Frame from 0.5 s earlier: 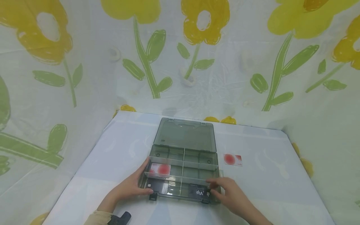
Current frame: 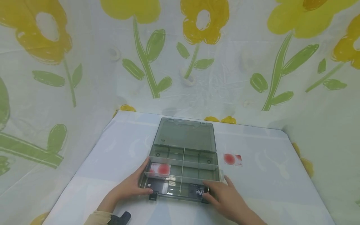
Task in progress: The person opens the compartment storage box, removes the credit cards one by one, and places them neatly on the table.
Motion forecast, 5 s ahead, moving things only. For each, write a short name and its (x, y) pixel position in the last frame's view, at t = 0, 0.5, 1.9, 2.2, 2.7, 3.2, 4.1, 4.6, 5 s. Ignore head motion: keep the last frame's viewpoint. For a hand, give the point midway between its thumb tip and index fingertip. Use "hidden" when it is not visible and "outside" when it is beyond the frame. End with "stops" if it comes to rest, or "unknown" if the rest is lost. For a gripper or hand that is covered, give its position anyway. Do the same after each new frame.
black VIP card: (200, 192) (199, 191) (192, 190) stops
right hand: (202, 190) (199, 193) (198, 192) (198, 190) (196, 191) stops

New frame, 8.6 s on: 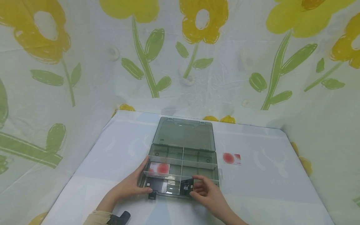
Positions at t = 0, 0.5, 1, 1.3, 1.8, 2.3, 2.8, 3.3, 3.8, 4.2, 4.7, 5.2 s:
black VIP card: (187, 186) (187, 186) (188, 186) (189, 184) (192, 183) (199, 180) (213, 173) (229, 166) (243, 164) (252, 163) stops
right hand: (190, 186) (190, 185) (191, 185) (194, 183) (199, 182) (206, 178) (221, 171) (237, 165) (251, 162) (262, 161) stops

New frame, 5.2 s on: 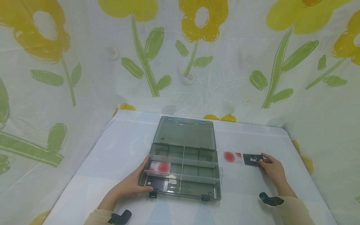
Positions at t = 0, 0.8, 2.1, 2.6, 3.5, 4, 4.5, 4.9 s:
right hand: (262, 159) (262, 159) (257, 161) (249, 162) (228, 163) (214, 163) (199, 164) (188, 165)

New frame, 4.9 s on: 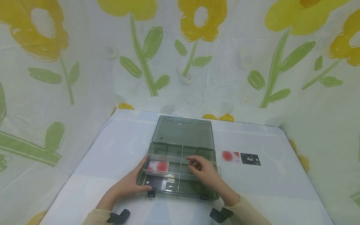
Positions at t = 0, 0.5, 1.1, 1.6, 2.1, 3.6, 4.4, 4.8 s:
right hand: (186, 164) (172, 163) (160, 164) (157, 164) (155, 165) (157, 160) (155, 159) (154, 161)

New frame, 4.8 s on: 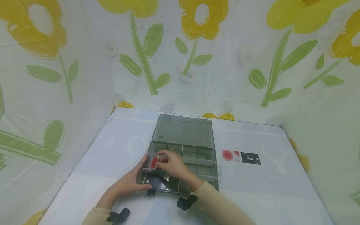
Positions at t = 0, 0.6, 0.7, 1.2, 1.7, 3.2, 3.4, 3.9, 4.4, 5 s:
red and white card: (154, 162) (154, 162) (154, 162) (155, 161) (157, 160) (174, 160) (178, 160) (190, 162) (198, 163) (216, 163)
right hand: (154, 160) (154, 161) (154, 161) (157, 159) (160, 158) (179, 159) (183, 159) (195, 161) (205, 163) (222, 160)

